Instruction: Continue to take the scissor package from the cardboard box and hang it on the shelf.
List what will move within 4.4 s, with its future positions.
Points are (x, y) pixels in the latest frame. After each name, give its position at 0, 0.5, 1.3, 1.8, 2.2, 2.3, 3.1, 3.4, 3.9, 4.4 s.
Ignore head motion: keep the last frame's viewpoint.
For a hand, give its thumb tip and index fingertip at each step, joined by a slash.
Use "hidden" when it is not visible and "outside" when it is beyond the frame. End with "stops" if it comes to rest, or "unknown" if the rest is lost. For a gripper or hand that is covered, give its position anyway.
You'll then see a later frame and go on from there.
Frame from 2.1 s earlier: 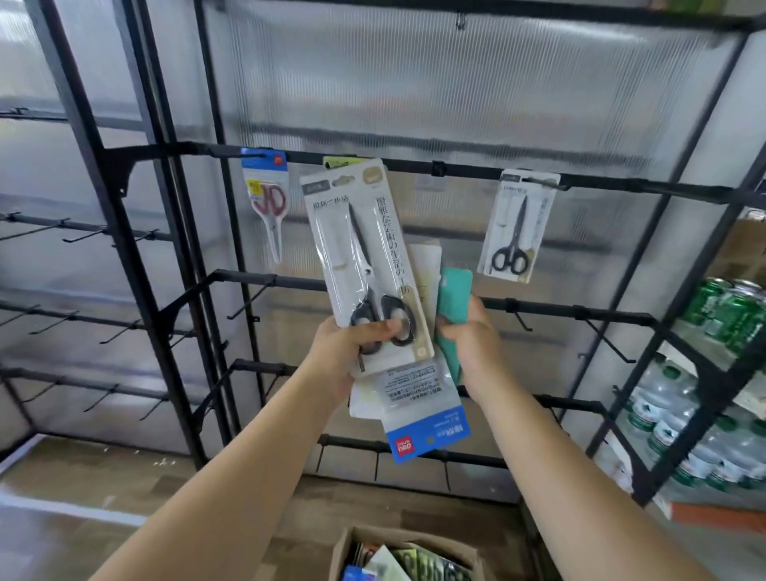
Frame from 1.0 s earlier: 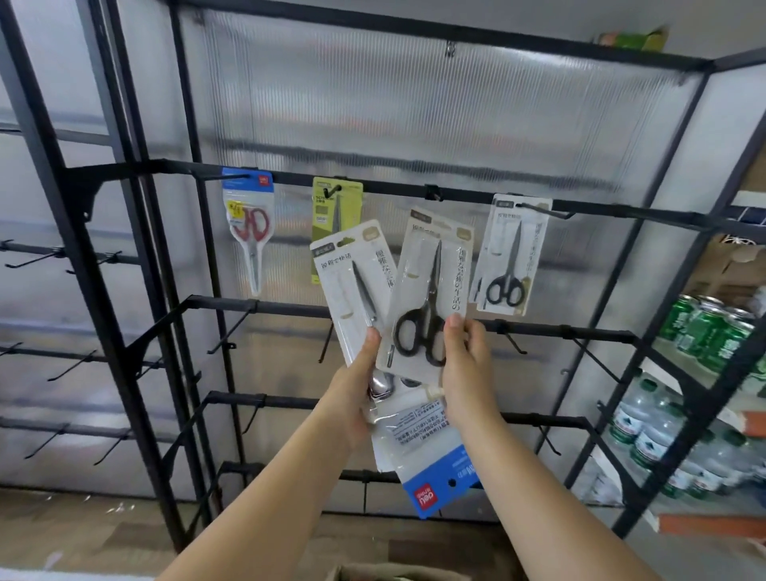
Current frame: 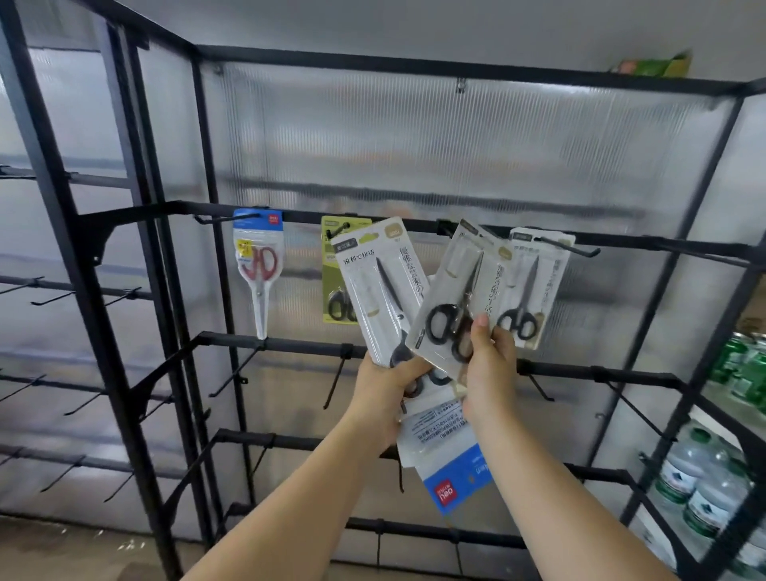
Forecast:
white-carded black scissors package: (461, 300) (576, 305) (646, 322) (647, 339) (641, 342) (640, 343) (593, 303) (631, 298) (741, 331) (741, 331)
white-carded black scissors package: (385, 300) (415, 272) (424, 276) (431, 279) (430, 285) (427, 286) (426, 285) (431, 289) (491, 296) (513, 301)
blue-topped clear scissors pouch: (443, 449) (465, 387) (482, 380) (487, 382) (485, 385) (481, 386) (486, 388) (494, 396) (527, 423) (523, 397)
teal scissors package: hidden hidden (472, 278) (476, 283) (472, 288) (469, 289) (473, 285) (478, 291) (533, 297) (520, 314)
left hand: (434, 367)/(423, 353) (452, 316)/(431, 302) (460, 310)/(438, 299) (463, 313)/(442, 303) (460, 320)/(440, 311) (458, 320)/(437, 311) (461, 319)/(442, 310) (466, 324)/(442, 314) (521, 350)/(510, 341) (581, 385)/(531, 346)
right hand: (480, 312)/(470, 313) (566, 317)/(567, 321) (605, 339)/(636, 309) (613, 358)/(638, 325) (612, 364)/(641, 335) (613, 365)/(641, 335) (565, 301)/(582, 276) (550, 331)/(550, 309) (539, 351)/(535, 309) (559, 342)/(552, 332)

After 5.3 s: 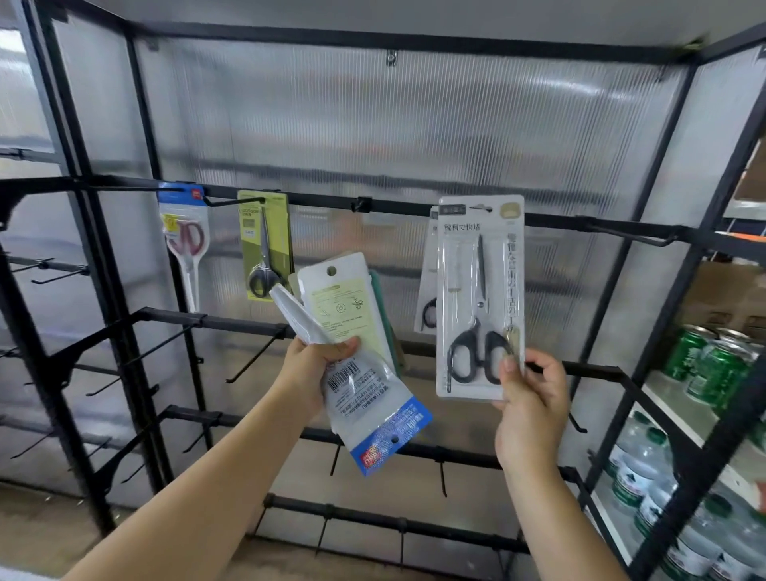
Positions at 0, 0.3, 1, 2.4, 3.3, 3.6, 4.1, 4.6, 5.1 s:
white-carded black scissors package: (480, 297) (482, 304) (457, 281) (452, 275) stops
blue-topped clear scissors pouch: (357, 389) (359, 381) (353, 353) (395, 301) (275, 282) (213, 293) (56, 245) (71, 249) (76, 199)
lime green scissors package: (342, 309) (345, 299) (331, 272) (368, 314) (181, 322) (92, 305) (17, 254) (13, 251) (38, 266)
teal scissors package: (383, 317) (381, 306) (369, 272) (384, 266) (203, 276) (129, 274) (55, 219) (52, 223) (76, 242)
cream and black scissors package: hidden hidden hidden (299, 277) (104, 291) (18, 261) outside outside outside
left hand: (360, 348)/(346, 326) (361, 340)/(345, 319) (351, 312)/(334, 292) (329, 292)/(351, 278) (187, 329)/(163, 308) (99, 309)/(71, 287) (22, 264)/(3, 239) (18, 261)/(4, 232) (38, 277)/(31, 251)
right hand: (502, 356)/(514, 355) (511, 362)/(523, 360) (457, 329)/(485, 303) (430, 307)/(431, 304) (346, 271)/(340, 275) (256, 238)/(254, 242) (104, 182)/(120, 211) (121, 187)/(122, 200) (109, 209)/(123, 211)

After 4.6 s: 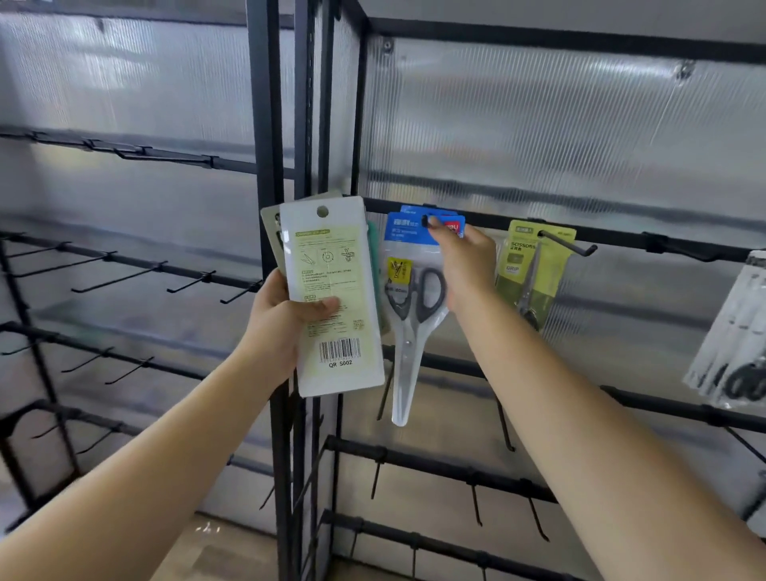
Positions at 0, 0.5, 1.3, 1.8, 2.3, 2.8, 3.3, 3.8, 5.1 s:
blue-topped clear scissors pouch: (415, 300) (427, 253) stops
lime green scissors package: (332, 296) (345, 312) (429, 309) (434, 292) (453, 347) (572, 333) (567, 332) (536, 293) (527, 278)
teal scissors package: (375, 264) (386, 285) (375, 338) (394, 329) (415, 363) (498, 347) (477, 348) (467, 344) (452, 359)
cream and black scissors package: (272, 236) (294, 252) (336, 280) (351, 270) (389, 294) (454, 283) (427, 286) (416, 289) (401, 326)
left hand: (338, 308)/(321, 272) (349, 326)/(331, 292) (370, 319)/(365, 312) (384, 310)/(379, 297) (424, 335)/(419, 323) (490, 325)/(483, 315) (461, 327)/(453, 318) (452, 326)/(444, 314) (438, 356)/(433, 348)
right hand: (429, 219)/(427, 234) (421, 246)/(428, 248) (450, 321)/(454, 325) (411, 341)/(420, 329) (444, 361)/(470, 320) (567, 353)/(618, 315) (558, 345)/(613, 311) (522, 296)/(565, 268) (467, 395)/(472, 350)

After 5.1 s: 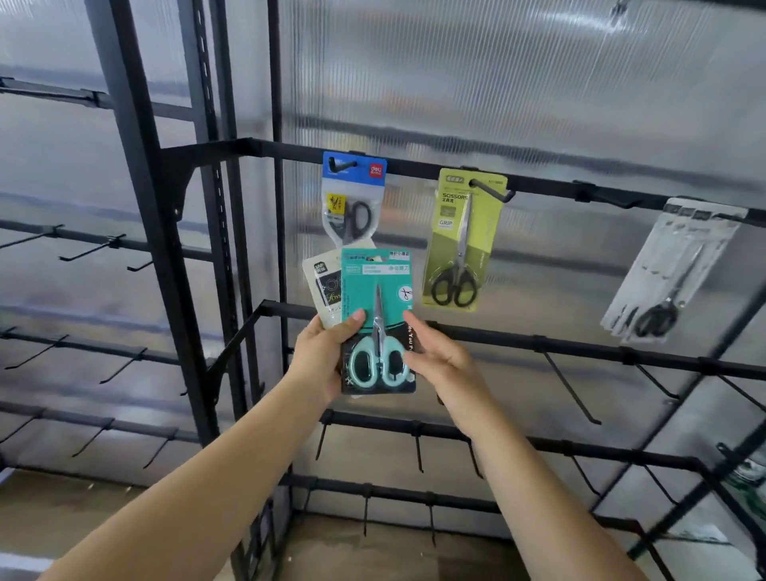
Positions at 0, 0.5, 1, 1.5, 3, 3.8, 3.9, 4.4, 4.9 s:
teal scissors package: (377, 320) (579, 344) (708, 347) (654, 285) (580, 247) stops
cream and black scissors package: (326, 287) (538, 324) (655, 326) (621, 280) (563, 286) outside outside outside (753, 459)
left hand: (366, 318)/(362, 310) (542, 361)/(548, 332) (620, 343)/(628, 317) (574, 296)/(593, 272) (519, 301)/(536, 274) outside outside (707, 479)/(702, 477) (658, 460)/(652, 454)
right hand: (394, 356)/(398, 309) (599, 386)/(609, 349) (730, 390)/(741, 356) (672, 327)/(701, 297) (596, 284)/(623, 249) outside outside outside (732, 476)/(728, 436)

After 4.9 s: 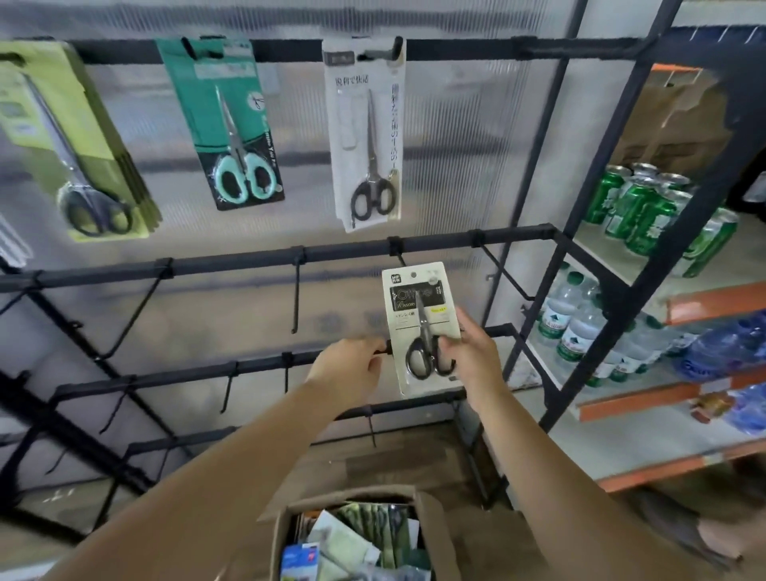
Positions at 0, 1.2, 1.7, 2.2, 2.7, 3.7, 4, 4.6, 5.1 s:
cream and black scissors package: (423, 329) (396, 286) (403, 303) stops
stack of lime green scissors packages: (381, 529) (381, 529) (381, 529) (381, 529) (381, 529) (349, 532) (358, 530) (298, 450) (322, 287)
left hand: (375, 349)/(383, 343) (359, 341)/(366, 340) (302, 445)/(310, 434) outside/(300, 580) (324, 557)/(323, 548) (322, 574)/(327, 547) (323, 555)/(326, 538) (278, 481)/(264, 442) (257, 318)/(311, 355)
right hand: (440, 346)/(428, 309) (406, 312)/(409, 301) (371, 416)/(373, 424) (391, 569)/(393, 574) (362, 523)/(383, 522) (344, 549)/(353, 527) (347, 532)/(359, 505) (275, 454)/(301, 392) (289, 266)/(330, 226)

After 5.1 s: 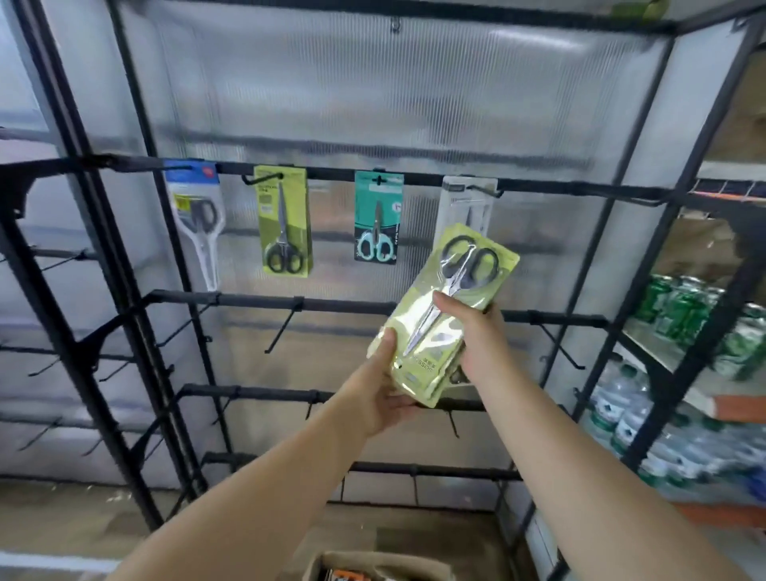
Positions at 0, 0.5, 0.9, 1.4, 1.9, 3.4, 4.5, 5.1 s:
stack of lime green scissors packages: (445, 314) (444, 265) (401, 258) (387, 248) (313, 274) (141, 287) (158, 287) (145, 285)
lime green scissors package: hidden hidden hidden hidden (367, 247) (257, 220) hidden (218, 213)
lime green scissors package: hidden hidden hidden hidden hidden hidden (206, 238) (259, 250)
left hand: (397, 329)/(422, 362) (401, 256)/(379, 258) (372, 229)/(368, 223) (349, 228)/(383, 247) (359, 281)/(350, 273) (148, 282)/(173, 280) (153, 265)/(184, 275) (145, 263)/(161, 279)
right hand: (427, 299)/(448, 281) (466, 269)/(447, 264) (450, 281)/(426, 264) (418, 266)/(403, 263) (373, 282)/(375, 271) (261, 241)/(281, 226) (214, 262)/(231, 253) (263, 267)/(291, 244)

